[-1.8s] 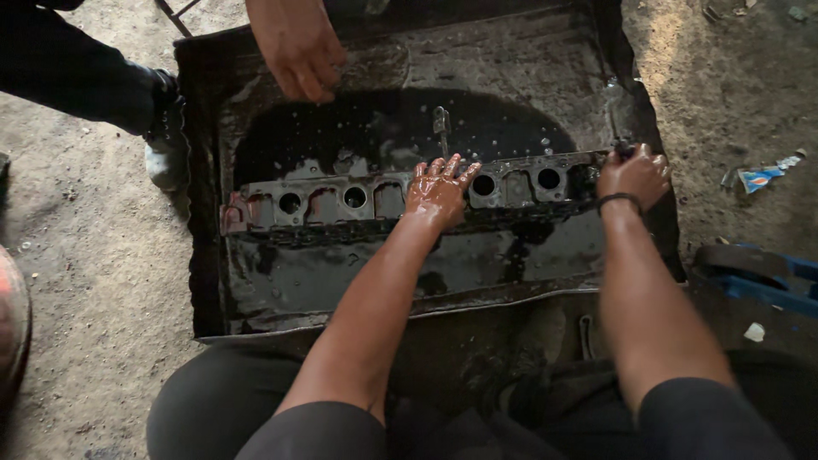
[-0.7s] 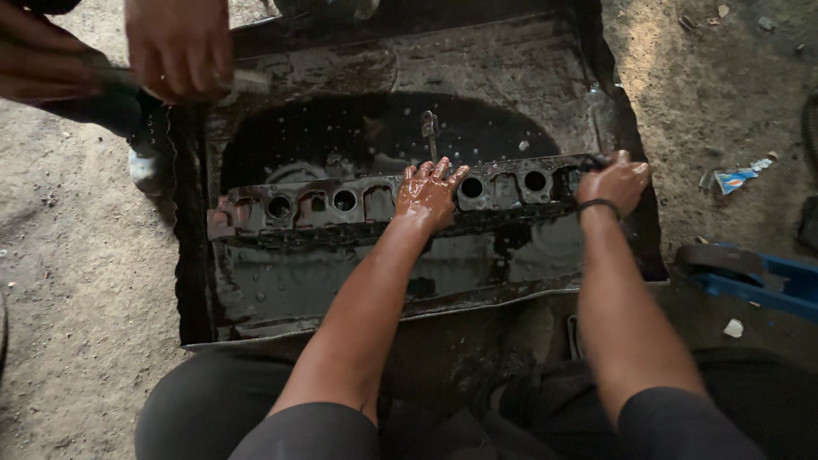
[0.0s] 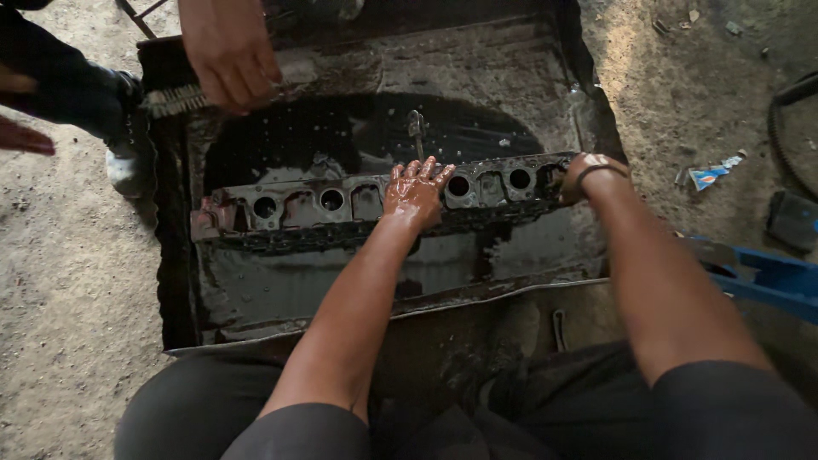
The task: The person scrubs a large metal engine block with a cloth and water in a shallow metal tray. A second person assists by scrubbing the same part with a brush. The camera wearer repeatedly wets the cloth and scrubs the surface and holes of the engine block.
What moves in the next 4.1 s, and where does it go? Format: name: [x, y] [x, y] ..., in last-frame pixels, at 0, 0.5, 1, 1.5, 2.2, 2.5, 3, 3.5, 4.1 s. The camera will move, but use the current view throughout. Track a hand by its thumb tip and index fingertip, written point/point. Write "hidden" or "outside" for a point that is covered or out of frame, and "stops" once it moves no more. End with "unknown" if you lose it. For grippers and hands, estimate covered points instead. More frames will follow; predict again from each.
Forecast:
dark wet cloth: [567, 187] [566, 176] [580, 177] [568, 178] [555, 190] [551, 213] [476, 247] [467, 257] [468, 251]
right hand: [565, 199]/[580, 192] [584, 183]/[582, 185] [582, 172]/[588, 170] [584, 175]/[587, 186] [546, 189]/[579, 184] [541, 210]/[568, 216] [471, 254]/[478, 240] [465, 273]/[460, 260] [462, 252]/[470, 250]

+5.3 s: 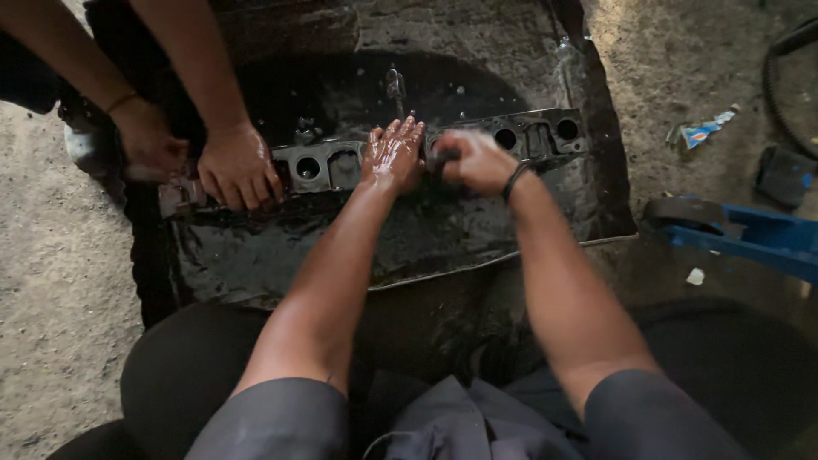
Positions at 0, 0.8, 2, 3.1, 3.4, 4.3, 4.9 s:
dark wet cloth: [442, 158] [428, 145] [432, 153] [415, 148] [418, 140] [449, 137] [447, 148]
left hand: [419, 163]/[418, 122] [414, 135]/[417, 124] [411, 168]/[411, 130] [394, 172]/[397, 131] [395, 175]/[398, 135] [404, 177]/[401, 151] [405, 175]/[402, 156]
right hand: [447, 175]/[439, 152] [421, 170]/[417, 154] [435, 170]/[430, 147] [428, 155]/[431, 143] [410, 164]/[412, 158] [451, 163]/[450, 136] [454, 170]/[459, 155]

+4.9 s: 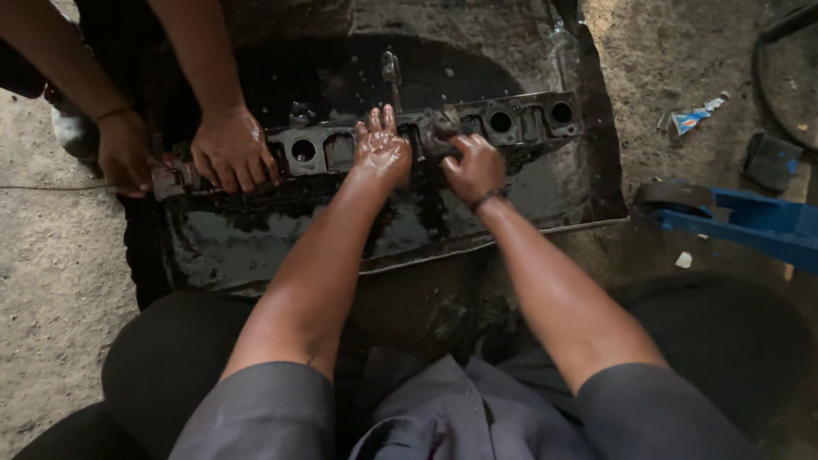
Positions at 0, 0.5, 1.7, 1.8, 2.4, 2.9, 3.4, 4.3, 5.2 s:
dark wet cloth: [442, 134] [465, 133] [460, 135] [460, 141] [458, 147] [461, 143] [454, 144] [462, 149] [424, 225]
right hand: [450, 156]/[455, 142] [464, 159]/[471, 119] [459, 157]/[473, 123] [451, 169]/[467, 129] [454, 170]/[467, 150] [452, 168]/[472, 128] [452, 169]/[467, 149] [453, 173]/[472, 148] [431, 236]/[440, 227]

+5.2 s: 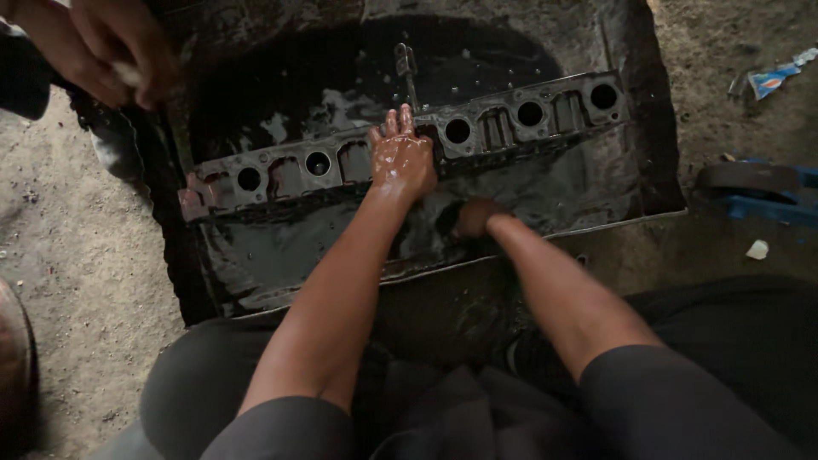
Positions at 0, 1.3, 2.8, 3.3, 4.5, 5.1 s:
dark wet cloth: [451, 220] [432, 138] [505, 113] [510, 123] [534, 128] [497, 112]
left hand: [421, 165]/[419, 147] [422, 154]/[426, 125] [427, 161]/[439, 116] [425, 162]/[441, 115] [440, 167]/[441, 113] [436, 172]/[447, 117]
right hand: [458, 232]/[468, 221] [440, 178]/[432, 144] [493, 146]/[491, 132] [504, 146]/[504, 129] [537, 135]/[543, 126] [496, 126]/[488, 95]

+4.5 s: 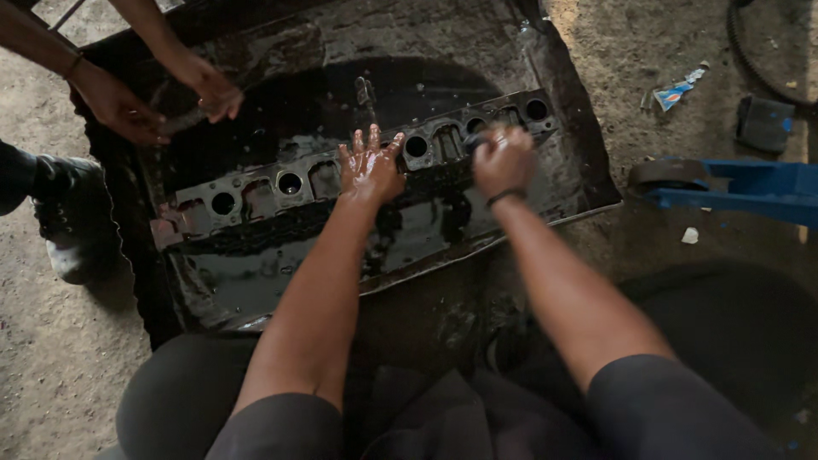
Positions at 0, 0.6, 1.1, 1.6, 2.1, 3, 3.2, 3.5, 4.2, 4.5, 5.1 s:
dark wet cloth: [483, 141] [448, 128] [485, 117] [504, 111] [500, 111] [499, 113] [496, 113] [514, 112] [494, 116] [502, 114] [494, 118]
right hand: [486, 146]/[490, 138] [448, 141]/[438, 114] [495, 120]/[486, 106] [494, 139]/[489, 105] [498, 129]/[491, 110] [495, 119]/[497, 110] [493, 117]/[495, 106] [505, 112]/[508, 106] [487, 128]/[498, 116] [511, 126]/[498, 113] [491, 120]/[493, 115]

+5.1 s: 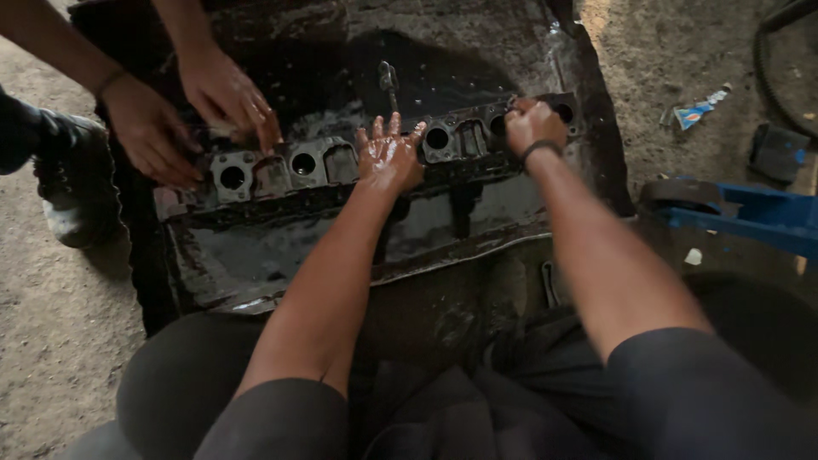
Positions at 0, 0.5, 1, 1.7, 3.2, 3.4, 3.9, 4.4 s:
dark wet cloth: [518, 112] [468, 216] [451, 226] [436, 220] [486, 119] [536, 73] [580, 79] [557, 90]
left hand: [416, 165]/[422, 122] [421, 168]/[422, 122] [425, 172]/[426, 125] [425, 170]/[428, 123] [463, 77]/[458, 78] [474, 129]/[441, 96] [454, 188]/[446, 127] [448, 164]/[412, 101]
right hand: [514, 114]/[516, 109] [468, 218]/[471, 211] [452, 231]/[453, 228] [430, 231]/[423, 215] [487, 107]/[492, 83] [532, 49]/[546, 34] [583, 64]/[601, 48] [541, 85]/[557, 71]

